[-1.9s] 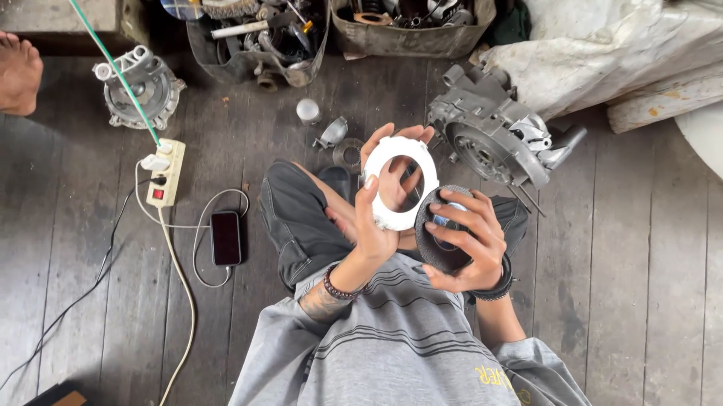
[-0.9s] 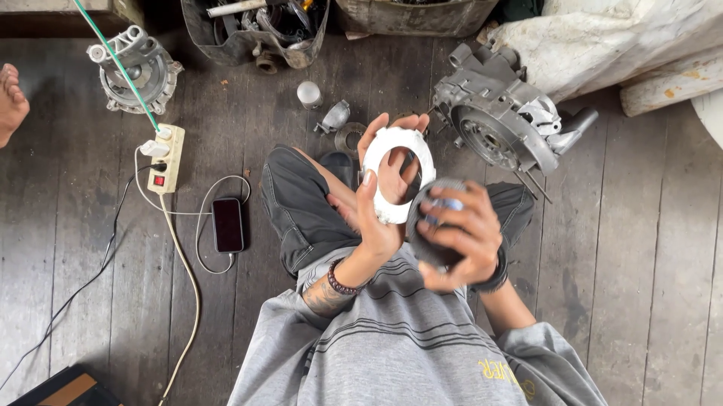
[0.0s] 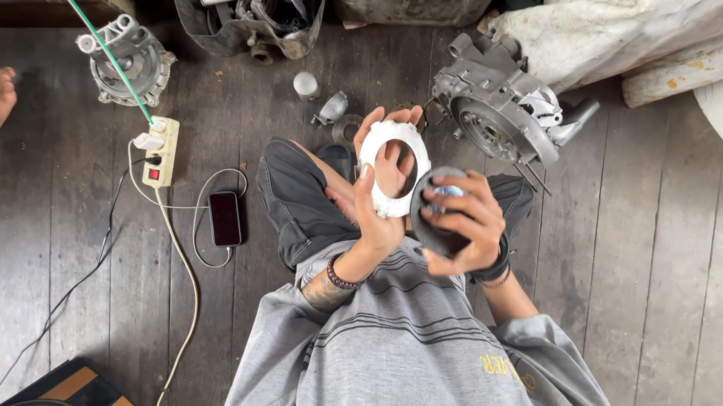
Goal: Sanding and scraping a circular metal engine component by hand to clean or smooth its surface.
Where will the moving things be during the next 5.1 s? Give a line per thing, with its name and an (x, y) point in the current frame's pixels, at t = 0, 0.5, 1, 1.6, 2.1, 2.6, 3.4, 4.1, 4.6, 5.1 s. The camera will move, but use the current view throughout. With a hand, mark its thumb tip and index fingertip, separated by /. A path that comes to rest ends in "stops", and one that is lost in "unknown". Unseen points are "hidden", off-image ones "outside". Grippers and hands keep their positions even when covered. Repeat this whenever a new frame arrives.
silver metal clutch ring plate: (394, 168) (398, 170) (408, 167) (406, 169) (406, 175) (408, 169) (410, 173) (403, 172) (400, 173) (399, 179)
dark abrasive grinding disc: (443, 212) (478, 213) (497, 198) (474, 226) (457, 227) (455, 225) (454, 224) (457, 220) (451, 231) (446, 236)
left hand: (365, 167)/(381, 112) (361, 175)/(372, 111) (356, 178)/(389, 109) (377, 183)/(393, 123) (371, 170)/(404, 128) (375, 160)/(408, 121) (379, 163)/(413, 125) (376, 169)/(401, 127) (369, 176)/(392, 129) (370, 194)/(387, 144)
right hand: (420, 254)/(423, 220) (528, 228)/(472, 179) (559, 199)/(475, 148) (466, 282)/(465, 214) (435, 273)/(432, 233) (434, 271)/(428, 231) (431, 272)/(430, 234) (435, 263)/(436, 219) (429, 277)/(429, 234) (424, 281)/(424, 238)

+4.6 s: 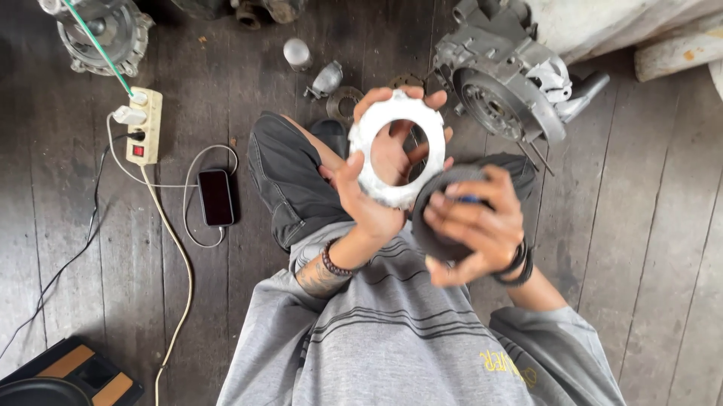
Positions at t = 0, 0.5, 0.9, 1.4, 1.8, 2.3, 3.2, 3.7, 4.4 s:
silver metal clutch ring plate: (398, 151) (397, 158) (399, 158) (399, 157) (397, 162) (407, 165) stops
dark abrasive grinding disc: (452, 214) (447, 220) (445, 219) (448, 210) (444, 221) (459, 211) (441, 232) (445, 217) (449, 208)
left hand: (363, 155)/(389, 101) (364, 176)/(384, 118) (363, 174)/(389, 113) (368, 173)/(388, 114) (349, 194)/(380, 125) (381, 203)/(390, 133) (389, 210)/(381, 137) (382, 204)/(382, 127) (384, 203)/(383, 135)
right hand: (427, 262)/(428, 217) (422, 267)/(422, 222) (422, 276)/(422, 220) (426, 262)/(425, 216) (423, 270)/(424, 220) (440, 265)/(441, 212) (433, 286)/(426, 233) (431, 269)/(430, 217) (433, 255)/(432, 199)

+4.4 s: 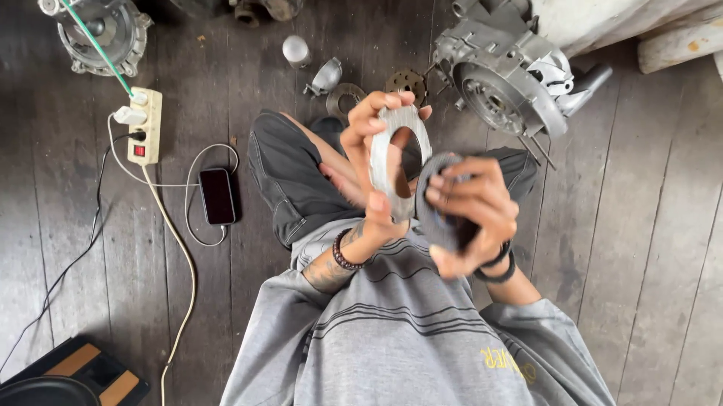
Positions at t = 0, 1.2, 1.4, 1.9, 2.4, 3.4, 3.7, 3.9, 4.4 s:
silver metal clutch ring plate: (400, 162) (390, 167) (387, 170) (393, 161) (405, 160) (425, 179) (426, 180) stops
dark abrasive grinding disc: (447, 204) (447, 207) (440, 215) (450, 199) (468, 178) (453, 183) (438, 200) (444, 193) (450, 193)
left hand: (382, 200)/(381, 132) (345, 199)/(367, 135) (343, 196)/(368, 132) (335, 173)/(380, 117) (351, 167)/(392, 106) (374, 210)/(439, 112) (374, 192)/(444, 114) stops
right hand: (432, 252)/(431, 195) (431, 255)/(432, 207) (418, 264)/(421, 211) (420, 248)/(422, 195) (427, 222)/(439, 170) (414, 245)/(424, 187) (407, 257)/(408, 209) (410, 254)/(413, 204) (416, 253)/(421, 206)

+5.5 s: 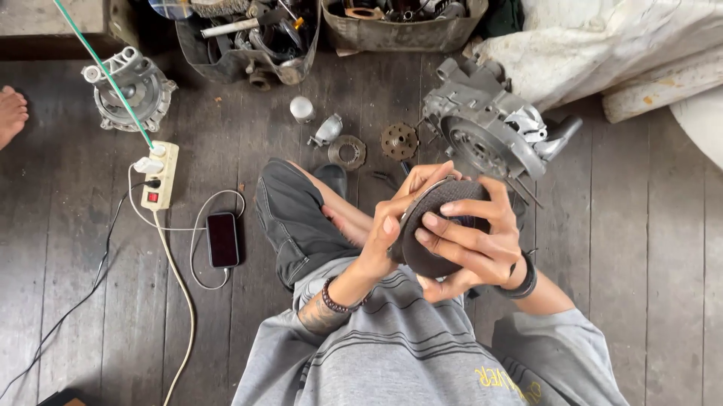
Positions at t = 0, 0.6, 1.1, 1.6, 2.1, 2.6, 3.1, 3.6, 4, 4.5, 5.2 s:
silver metal clutch ring plate: (424, 218) (424, 223) (426, 222) (425, 222) (423, 220) (420, 217) (414, 226) (417, 235) (417, 227) (423, 219) (419, 215)
dark abrasive grinding disc: (444, 228) (468, 203) (461, 220) (443, 235) (435, 236) (450, 209) (458, 214) (446, 239) (464, 212) (432, 239) (430, 233)
left hand: (384, 220)/(446, 167) (388, 225)/(453, 183) (394, 224)/(453, 178) (397, 199)/(449, 166) (396, 193)/(447, 159) (403, 192)/(451, 161) (418, 198)/(459, 188) (423, 188)/(464, 196) (410, 196)/(440, 199) (422, 175)/(460, 185) (413, 162)/(459, 170)
right hand: (420, 279)/(417, 239) (433, 258)/(442, 208) (433, 274)/(433, 229) (422, 285)/(415, 246) (420, 284)/(408, 248) (427, 265)/(424, 220) (436, 258)/(429, 226) (431, 281)/(418, 252) (440, 255)/(436, 227) (418, 282)/(403, 252) (415, 278)/(401, 246)

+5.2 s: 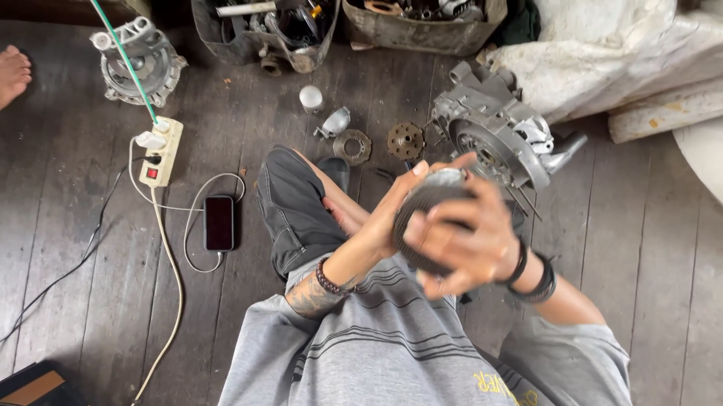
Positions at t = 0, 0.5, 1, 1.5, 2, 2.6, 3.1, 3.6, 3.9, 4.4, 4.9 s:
silver metal clutch ring plate: (432, 210) (434, 207) (432, 205) (431, 205) (421, 208) (421, 201) (417, 200) (413, 193) (418, 194) (423, 197) (425, 200)
dark abrasive grinding disc: (441, 229) (443, 218) (448, 207) (462, 206) (433, 219) (460, 201) (461, 197) (445, 225) (430, 221) (429, 217) (456, 194)
left hand: (431, 156)/(475, 168) (428, 156)/(480, 165) (424, 157)/(479, 168) (410, 179)/(456, 147) (397, 182)/(448, 144) (393, 186)/(441, 145) (396, 199)/(433, 146) (395, 182)/(435, 134) (406, 175)/(440, 135) (408, 177)/(447, 142) (409, 184)/(450, 141)
right hand: (421, 273)/(410, 239) (425, 262)/(419, 228) (432, 259)/(429, 220) (433, 256)/(432, 211) (405, 273)/(406, 228) (424, 247)/(432, 197) (426, 244)/(435, 194) (424, 280)/(419, 227) (407, 259)/(411, 217) (405, 259)/(411, 215) (423, 237)/(432, 187)

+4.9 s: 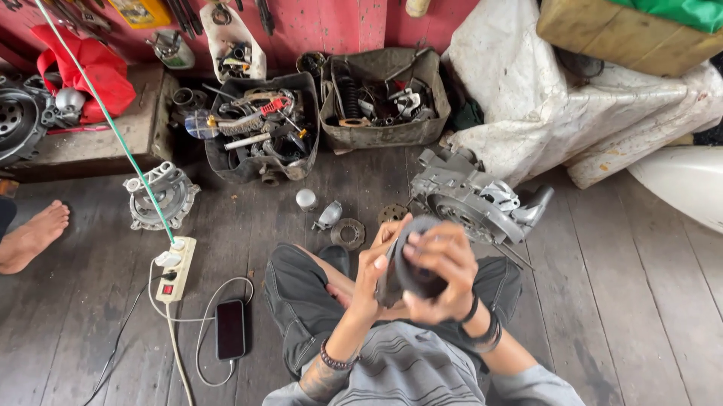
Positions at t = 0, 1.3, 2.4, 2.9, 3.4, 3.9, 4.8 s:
silver metal clutch ring plate: (399, 267) (396, 266) (400, 267) (399, 269) (400, 270) (387, 259) (371, 250)
dark abrasive grinding disc: (423, 258) (411, 277) (425, 261) (417, 276) (417, 268) (471, 239) (437, 234)
left hand: (381, 256)/(410, 217) (380, 258)/(401, 215) (390, 269)/(405, 223) (383, 268)/(404, 222) (385, 271)/(404, 228) (356, 254)/(386, 210) (341, 249)/(356, 207)
right hand: (403, 300)/(403, 256) (398, 328)/(391, 279) (407, 305)/(408, 259) (404, 323)/(398, 283) (400, 311)/(398, 271) (463, 263)/(462, 217) (450, 221)/(439, 222)

